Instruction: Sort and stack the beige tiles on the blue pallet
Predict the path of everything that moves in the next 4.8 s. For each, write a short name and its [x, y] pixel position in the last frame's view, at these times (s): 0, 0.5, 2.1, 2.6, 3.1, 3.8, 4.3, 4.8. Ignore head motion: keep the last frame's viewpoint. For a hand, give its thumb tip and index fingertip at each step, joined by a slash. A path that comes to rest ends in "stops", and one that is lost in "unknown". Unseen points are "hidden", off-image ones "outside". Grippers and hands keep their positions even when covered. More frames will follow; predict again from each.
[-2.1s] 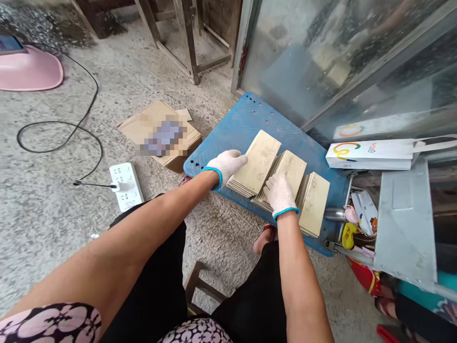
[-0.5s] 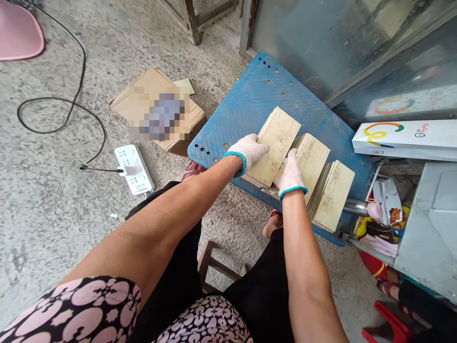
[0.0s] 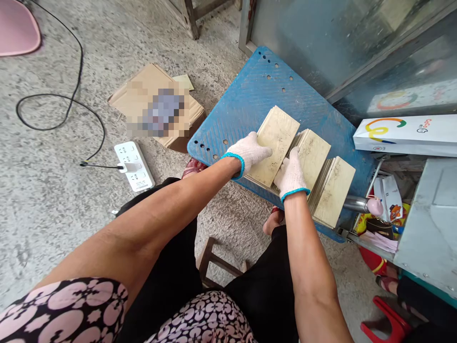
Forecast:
bundle of beige tiles: [271, 147] [262, 169] [252, 191] [249, 193] [252, 190] [256, 206] [236, 208] [231, 199]
left hand: [270, 154]/[260, 147] [258, 177]/[250, 166] [249, 200]/[244, 193] [246, 207]/[238, 194] [258, 190]/[262, 176] [246, 224]/[242, 209] [225, 220]/[235, 206] [215, 185]/[219, 176]
right hand: [297, 147]/[273, 145] [280, 166]/[264, 163] [273, 180]/[257, 178] [274, 181]/[253, 180] [268, 187]/[266, 179] [259, 228]/[263, 192] [236, 219]/[247, 208] [235, 209]/[246, 199]

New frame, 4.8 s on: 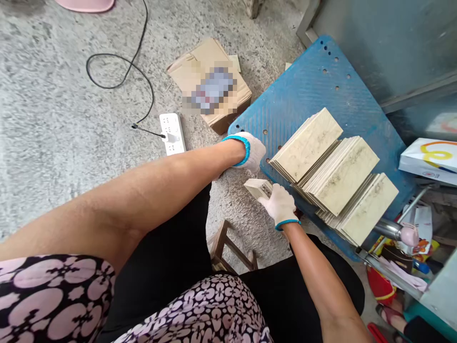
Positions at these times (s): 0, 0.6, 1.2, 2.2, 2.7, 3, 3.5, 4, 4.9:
bundle of beige tiles: [259, 190] [258, 186] [260, 182] [271, 185] [271, 185] [271, 185] [271, 185] [271, 185] hidden
bundle of beige tiles: [306, 145] [306, 145] [306, 145] [309, 143] [310, 144] [310, 143] [312, 143] [327, 141] [305, 165]
left hand: [254, 172]/[255, 164] [252, 170]/[258, 165] [254, 169]/[257, 162] [283, 156]/[282, 154] [289, 157]/[284, 154] [300, 150]/[283, 150] [312, 145]/[287, 150] [316, 149]/[294, 152] [338, 138]/[321, 136]
right hand: [260, 199]/[272, 193] [261, 195]/[271, 186] [266, 188]/[274, 175] unknown

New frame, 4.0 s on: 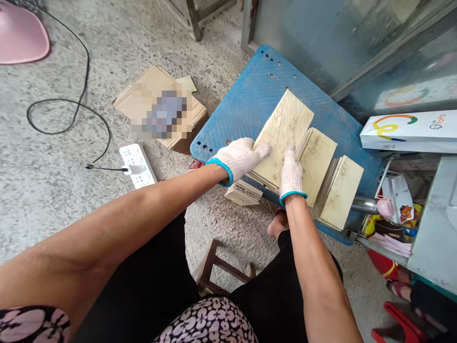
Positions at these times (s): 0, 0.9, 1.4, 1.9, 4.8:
bundle of beige tiles: [281, 139] [261, 170] [272, 203] [267, 210] [241, 209]
left hand: [269, 150]/[254, 157] [270, 137]/[266, 137] [276, 209]/[267, 199] [254, 222]/[258, 210] [248, 187]/[255, 185]
right hand: [290, 145]/[274, 150] [266, 191]/[266, 189] [285, 208]/[285, 178] [263, 225]/[267, 209] [263, 227]/[265, 226]

